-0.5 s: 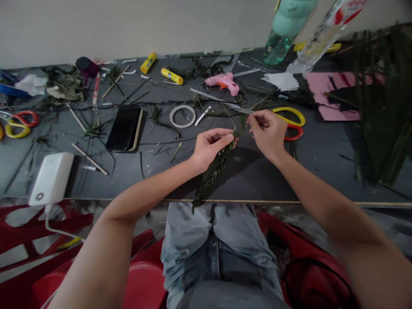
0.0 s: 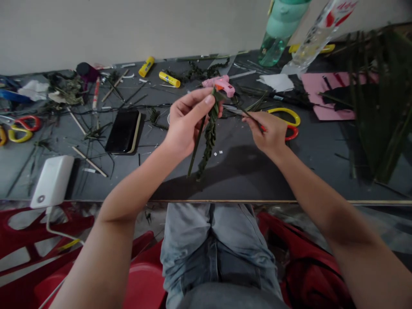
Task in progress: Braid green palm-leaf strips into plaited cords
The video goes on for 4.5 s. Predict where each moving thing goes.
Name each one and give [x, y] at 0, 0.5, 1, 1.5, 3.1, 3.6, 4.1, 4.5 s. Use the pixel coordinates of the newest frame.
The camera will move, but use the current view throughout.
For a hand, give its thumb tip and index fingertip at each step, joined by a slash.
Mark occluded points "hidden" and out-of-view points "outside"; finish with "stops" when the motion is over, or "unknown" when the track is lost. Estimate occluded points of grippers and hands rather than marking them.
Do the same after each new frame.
braided green palm-leaf cord: [210, 133] [206, 128] [199, 125] [214, 140] [218, 156] [220, 165] [214, 161] [211, 155]
left hand: [213, 94]/[213, 95] [227, 92]/[226, 86] [230, 80]/[236, 78] [237, 116]/[252, 81] [228, 131]/[231, 117] [233, 138]/[231, 122] [225, 133]/[224, 118] [219, 126]/[220, 121]
right hand: [246, 120]/[240, 116] [268, 108]/[257, 100] [259, 105]/[256, 109] [246, 101]/[241, 104] [227, 130]/[219, 121] unknown

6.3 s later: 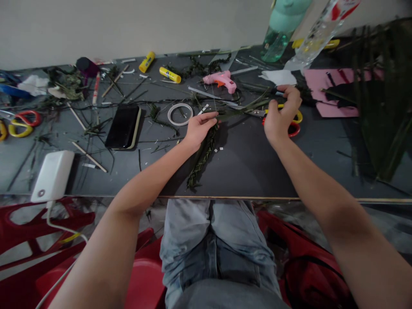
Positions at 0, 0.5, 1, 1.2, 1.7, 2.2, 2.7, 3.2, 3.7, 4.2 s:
braided green palm-leaf cord: [209, 149] [211, 152] [215, 159] [215, 166] [213, 160] stops
left hand: [217, 120]/[219, 115] [223, 121]/[225, 115] [236, 138]/[240, 131] [241, 153]/[245, 144] [235, 137]/[238, 129] [233, 136]/[239, 125] [233, 136]/[237, 126] [235, 138]/[238, 131] [232, 134]/[235, 127] [230, 132]/[233, 124]
right hand: [275, 97]/[274, 89] [244, 113]/[238, 108] [242, 114]/[236, 124] [235, 121]/[232, 126] [249, 105]/[245, 110] [245, 101]/[245, 108] [256, 96]/[252, 98] [247, 99]/[244, 106] [246, 105]/[243, 114] [249, 109]/[247, 111]

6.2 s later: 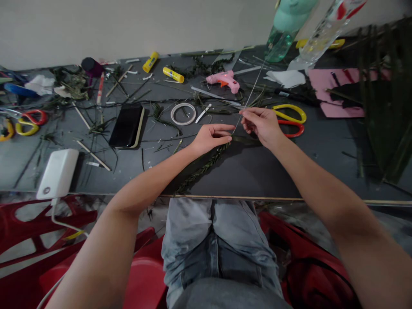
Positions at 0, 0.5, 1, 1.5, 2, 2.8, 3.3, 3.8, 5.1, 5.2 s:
braided green palm-leaf cord: [210, 160] [211, 154] [208, 149] [209, 148] [216, 159] [216, 161] [216, 161] [213, 159] [214, 165] [214, 165]
left hand: [232, 139]/[235, 129] [227, 128]/[229, 121] [219, 119]/[221, 113] [219, 120]/[220, 113] [230, 132]/[228, 126] [231, 136]/[235, 122] [231, 136]/[233, 123] [224, 130]/[226, 121] [235, 144]/[238, 129] [236, 145]/[239, 131]
right hand: [239, 111]/[240, 114] [240, 121]/[238, 114] [242, 117]/[242, 112] [255, 101]/[257, 101] [230, 121]/[235, 118] [238, 113]/[234, 110] [251, 107]/[240, 104] [276, 93]/[266, 88] [266, 90]/[253, 95] [260, 92]/[252, 98]

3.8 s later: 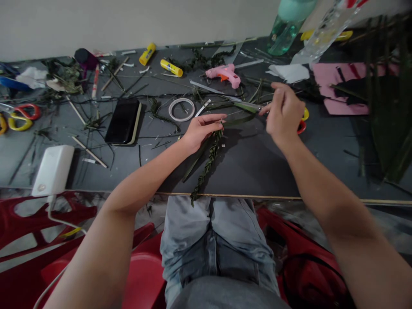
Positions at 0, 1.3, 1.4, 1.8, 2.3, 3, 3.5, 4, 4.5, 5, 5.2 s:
braided green palm-leaf cord: [212, 156] [213, 163] [213, 163] [212, 157] [214, 149] [219, 155] [222, 158] [222, 157] [222, 163] [224, 159] [224, 160]
left hand: [224, 127]/[226, 117] [234, 142]/[238, 126] [235, 142]/[239, 128] [226, 127]/[227, 114] [219, 112]/[217, 101] [226, 125]/[223, 112] [228, 126]/[225, 111] [227, 125]/[225, 111] [230, 133]/[232, 120] [225, 125]/[224, 115] [226, 126]/[225, 117]
right hand: [278, 89]/[268, 83] [268, 84]/[255, 91] [262, 87]/[253, 93] [270, 88]/[269, 69] [255, 102]/[247, 99] [227, 121]/[225, 127] [233, 114]/[235, 119] [235, 118]/[236, 117] [231, 117]/[235, 111] [224, 124]/[229, 125] [221, 129]/[228, 130]

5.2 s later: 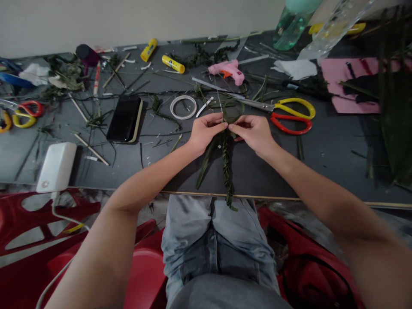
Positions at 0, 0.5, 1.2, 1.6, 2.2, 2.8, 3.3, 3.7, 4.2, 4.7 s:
braided green palm-leaf cord: [227, 160] [222, 169] [224, 170] [222, 173] [224, 169] [226, 154] [228, 157] [233, 158] stops
left hand: [228, 124]/[228, 115] [234, 138]/[237, 129] [231, 138]/[233, 128] [233, 142]/[235, 131] [231, 137]/[232, 130] [225, 120]/[225, 111] [228, 124]/[228, 114] [231, 125]/[229, 116] [230, 126]/[228, 119] [230, 125]/[227, 119]
right hand: [224, 127]/[231, 128] [248, 112]/[252, 109] [263, 83]/[262, 93] [253, 86]/[258, 96] [247, 102]/[255, 94] [263, 105]/[255, 99] unknown

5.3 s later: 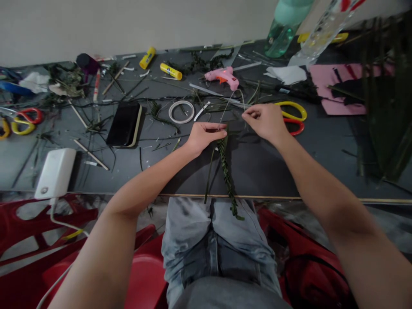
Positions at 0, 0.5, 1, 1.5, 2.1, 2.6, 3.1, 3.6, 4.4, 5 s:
braided green palm-leaf cord: [225, 167] [225, 169] [224, 160] [224, 159] [224, 156] [230, 162] [233, 160] stops
left hand: [229, 133]/[226, 127] [228, 135]/[227, 129] [226, 128]/[224, 122] [225, 125]/[222, 120] [223, 122]/[222, 116] [231, 133]/[230, 126] [228, 127]/[227, 119] [227, 126]/[226, 121] [229, 132]/[206, 92] [228, 130]/[232, 120]
right hand: [243, 115]/[243, 117] [234, 117]/[236, 122] [233, 119]/[230, 107] [234, 118]/[227, 111] [236, 117]/[232, 123] [232, 121]/[227, 126] [237, 124]/[234, 127] [244, 115]/[237, 101] [235, 123]/[230, 128] [233, 129]/[229, 131]

